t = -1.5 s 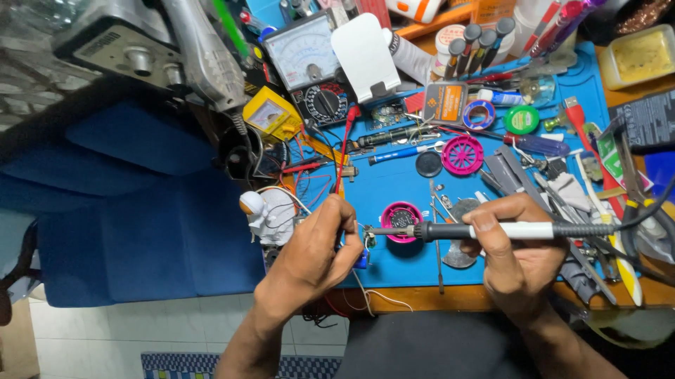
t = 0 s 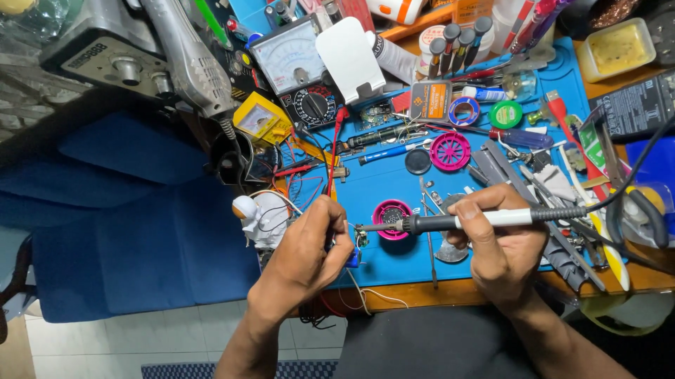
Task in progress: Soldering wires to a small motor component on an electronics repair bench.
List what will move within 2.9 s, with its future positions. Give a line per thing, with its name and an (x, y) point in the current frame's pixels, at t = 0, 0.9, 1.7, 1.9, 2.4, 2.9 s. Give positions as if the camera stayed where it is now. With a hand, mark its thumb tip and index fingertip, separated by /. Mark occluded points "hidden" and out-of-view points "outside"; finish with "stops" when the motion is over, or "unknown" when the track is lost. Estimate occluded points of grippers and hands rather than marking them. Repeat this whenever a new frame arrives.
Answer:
soldering iron with white and black handle: (475, 220) (475, 221) (475, 224) (474, 222) (476, 221) (505, 215)
right hand: (466, 205)/(455, 211) (463, 206)/(454, 213) (463, 209)/(453, 215) (463, 207)/(454, 213) (465, 205)/(456, 212) (499, 204)/(488, 203)

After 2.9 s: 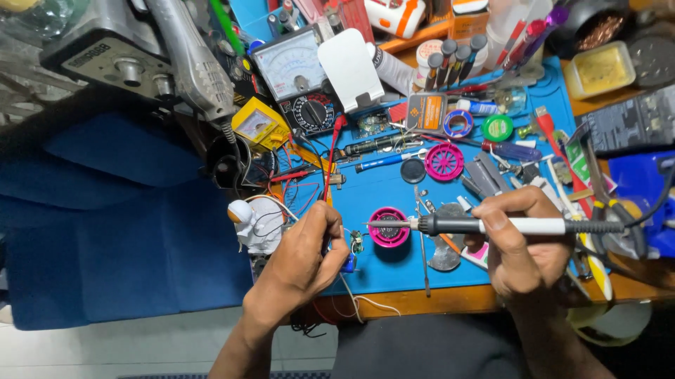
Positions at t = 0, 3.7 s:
soldering iron with white and black handle: (498, 225) (613, 159)
left hand: (339, 239)/(334, 238) (339, 291)/(337, 277)
right hand: (492, 214)/(481, 213) outside/(650, 171)

